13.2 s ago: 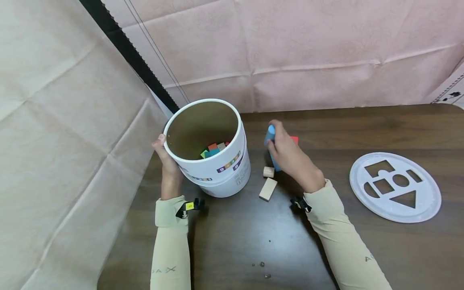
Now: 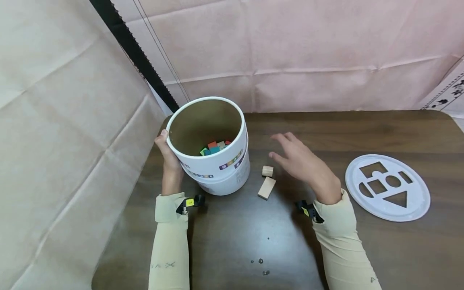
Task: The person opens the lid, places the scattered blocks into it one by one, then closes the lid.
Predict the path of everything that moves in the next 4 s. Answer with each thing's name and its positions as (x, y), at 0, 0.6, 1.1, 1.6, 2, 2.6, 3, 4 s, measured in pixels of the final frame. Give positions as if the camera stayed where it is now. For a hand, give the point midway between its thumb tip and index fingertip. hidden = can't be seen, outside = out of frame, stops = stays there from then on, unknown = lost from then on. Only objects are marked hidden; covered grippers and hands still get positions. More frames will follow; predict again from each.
short wooden cylinder block: (268, 171) (266, 170) (269, 161) (252, 131) (211, 140) hidden hidden hidden
right hand: (268, 146) (263, 172) (266, 162) (248, 132) (207, 148) (209, 158) (197, 146) (263, 191)

